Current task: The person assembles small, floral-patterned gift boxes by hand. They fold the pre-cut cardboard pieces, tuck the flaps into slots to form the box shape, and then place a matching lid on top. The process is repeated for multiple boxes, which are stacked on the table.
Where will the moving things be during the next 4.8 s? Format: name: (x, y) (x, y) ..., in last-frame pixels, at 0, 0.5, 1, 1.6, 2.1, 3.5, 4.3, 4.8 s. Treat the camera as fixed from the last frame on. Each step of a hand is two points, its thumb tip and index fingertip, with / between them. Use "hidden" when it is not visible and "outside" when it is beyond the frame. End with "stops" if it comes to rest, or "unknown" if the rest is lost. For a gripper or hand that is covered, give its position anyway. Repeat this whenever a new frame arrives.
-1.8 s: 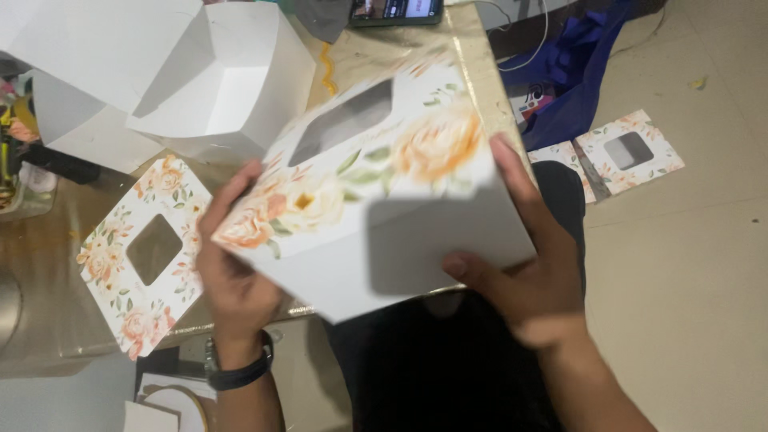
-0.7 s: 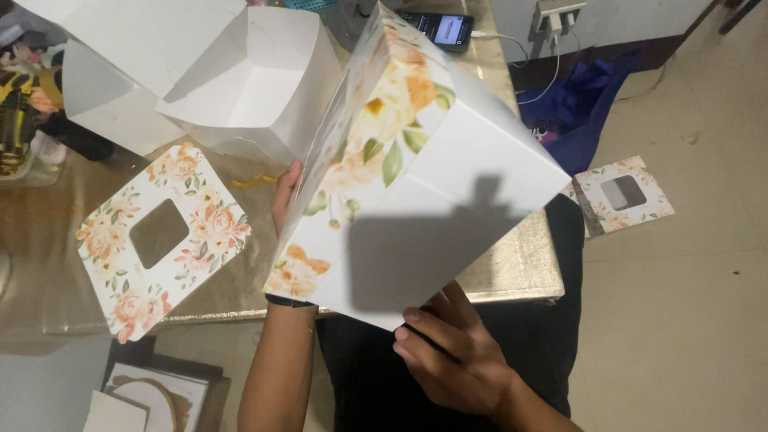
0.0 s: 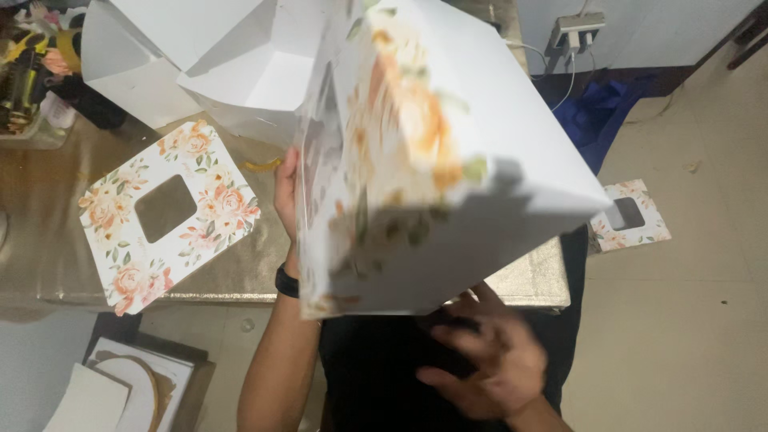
folded floral box lid with window: (366, 156) (531, 390) (565, 365) (551, 384) (480, 381) (504, 358) (436, 385) (473, 200)
white cardboard box base: (486, 168) (548, 273) (579, 249) (552, 269) (488, 275) (504, 252) (537, 431) (466, 305)
left hand: (285, 147)/(321, 129) (451, 401)/(443, 313) (476, 404)/(496, 283) (466, 368)/(439, 322) (457, 398)/(428, 348) (471, 384)/(445, 322) (438, 375)/(443, 286) (425, 379)/(403, 265)
right hand: (418, 351)/(437, 330) (547, 300)/(585, 262) (586, 272)/(634, 212) (549, 295)/(595, 188) (525, 343)/(522, 200) (548, 338)/(504, 215) (486, 350)/(488, 278) (573, 237)/(586, 198)

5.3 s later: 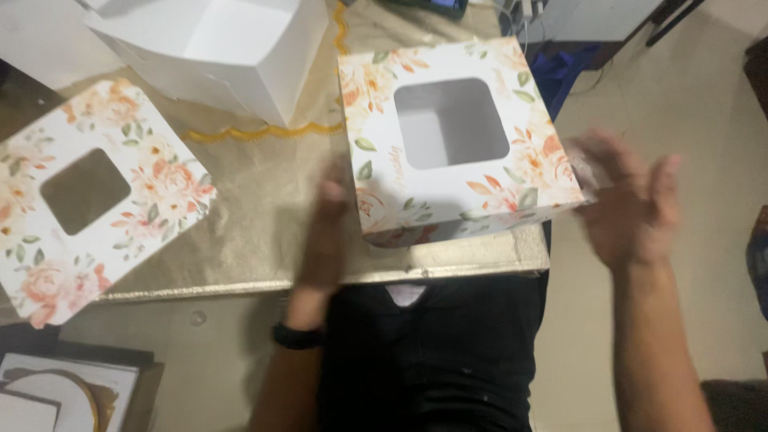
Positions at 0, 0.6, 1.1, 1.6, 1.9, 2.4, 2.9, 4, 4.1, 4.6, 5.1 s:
folded floral box lid with window: (456, 134) (537, 133) (579, 107) (602, 91) (569, 87) (522, 63) (549, 88) (547, 101) (543, 106) (546, 112) (529, 111)
white cardboard box base: (450, 150) (450, 154) (459, 113) (489, 107) (460, 109) (437, 78) (446, 104) (448, 102) (449, 103) (454, 107) (424, 100)
left hand: (344, 192)/(327, 145) (534, 271)/(506, 194) (498, 224)/(388, 149) (477, 216)/(428, 148) (474, 155)/(443, 92) (473, 180)/(480, 155) (451, 177)/(454, 154) (521, 178)/(508, 164) (526, 174)/(511, 161) (538, 180)/(527, 165) (521, 154)/(495, 120)
right hand: (666, 167)/(582, 133) (616, 170)/(570, 170) (543, 200)/(517, 183) (544, 171)/(586, 122) (528, 187)/(575, 141) (501, 175)/(532, 123) (532, 170)/(581, 115) (527, 164)/(552, 132) (529, 161)/(552, 135) (535, 166)/(567, 142) (517, 175)/(556, 145)

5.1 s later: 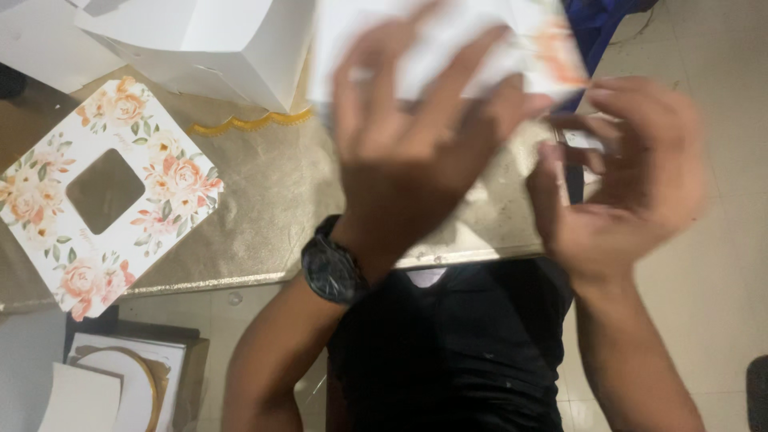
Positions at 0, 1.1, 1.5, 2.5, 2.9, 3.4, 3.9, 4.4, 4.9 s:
folded floral box lid with window: (550, 48) (542, 52) (536, 58) (552, 57) outside outside outside outside (501, 49)
white cardboard box base: (414, 48) (430, 81) (437, 81) (399, 67) (418, 45) (419, 62) (423, 69) (399, 84) (432, 114)
left hand: (540, 106)/(505, 65) (448, 100)/(482, 66) (457, 110)/(484, 64) (381, 92)/(403, 48) (359, 138)/(335, 58) (366, 109)/(367, 62) (352, 140)/(331, 74) (343, 182)/outside (460, 233)/(393, 222)
right hand: (536, 133)/(587, 91) (526, 103)/(530, 54) (524, 100)/(527, 53) (477, 135)/(482, 131) (493, 94)/(502, 78) (496, 110)/(506, 98) (494, 117)/(502, 82) (472, 106)/(482, 98) (494, 180)/(482, 173)

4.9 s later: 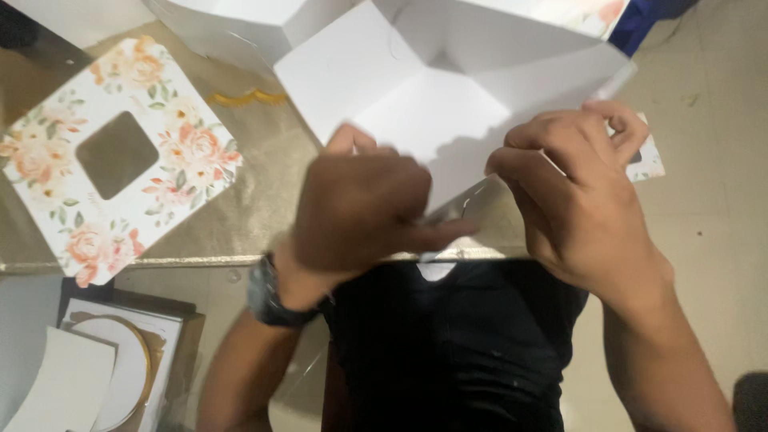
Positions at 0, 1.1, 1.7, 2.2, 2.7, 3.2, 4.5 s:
folded floral box lid with window: (576, 14) (576, 14) (576, 14) (576, 14) (576, 14) (576, 14) (442, 80)
white cardboard box base: (450, 108) (450, 231) (256, 223) (127, 218) outside outside outside
left hand: (473, 227)/(407, 215) (437, 382)/(434, 385) outside outside outside outside (102, 261)/(79, 243)
right hand: (506, 176)/(497, 169) (505, 389)/(488, 369) unknown

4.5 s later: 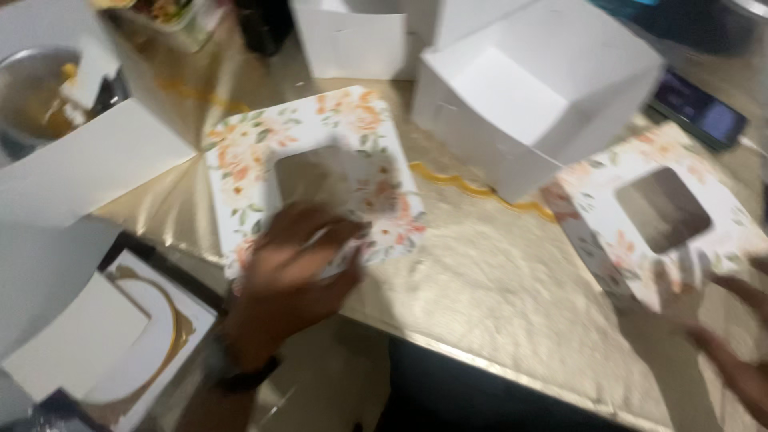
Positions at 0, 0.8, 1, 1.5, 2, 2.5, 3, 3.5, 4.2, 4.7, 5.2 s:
folded floral box lid with window: (660, 216) (674, 319) outside outside (685, 167) (673, 201) (708, 205) (711, 185) (682, 127) (699, 139) (717, 154)
white cardboard box base: (534, 96) (695, 232) (681, 297) (670, 260) (679, 284) (688, 286) (676, 286) (682, 277) (665, 207) (687, 223) (669, 252)
left hand: (353, 244)/(356, 225) (569, 327)/(541, 316) (558, 426)/(547, 423) (592, 365)/(538, 222) (602, 348)/(552, 216) (616, 356)/(554, 228) (633, 347)/(570, 224) (615, 277)/(580, 192) (670, 260)/(597, 133) (585, 189)/(596, 127) (641, 135)/(578, 142)
right hand: (665, 333)/(704, 274) (690, 240)/(729, 219) outside outside outside outside outside outside outside outside outside

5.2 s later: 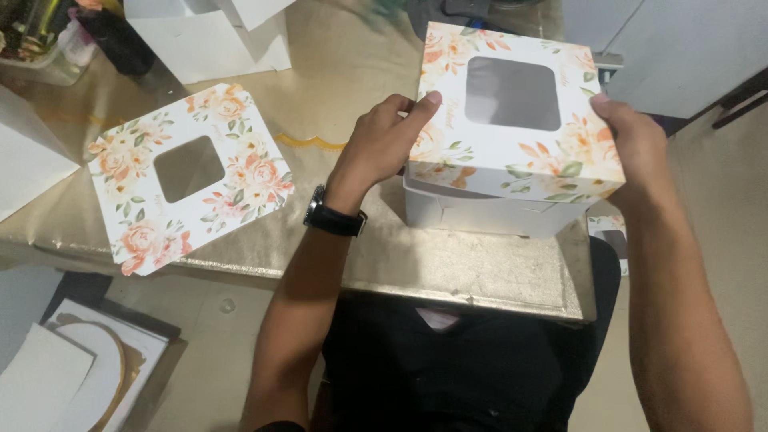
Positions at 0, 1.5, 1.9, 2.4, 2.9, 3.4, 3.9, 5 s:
folded floral box lid with window: (514, 106) (525, 117) (503, 119) (509, 131) (551, 119) (635, 72) (553, 106) (574, 85)
white cardboard box base: (498, 192) (501, 195) (480, 196) (461, 188) (486, 162) (506, 147) (496, 176) (507, 160)
left hand: (434, 99)/(413, 118) (437, 212)/(409, 120) (420, 60)/(425, 46) (402, 89)/(402, 82) (411, 113)/(405, 68) (424, 83)/(431, 61) (421, 75)/(433, 57) (426, 90)/(430, 62)
right hand: (604, 102)/(582, 111) (601, 132)/(593, 103) (591, 127)/(569, 106) (596, 179)/(561, 155) (624, 158)/(583, 165) (669, 112)/(624, 120) (647, 135)/(617, 124) (667, 111)/(620, 137)

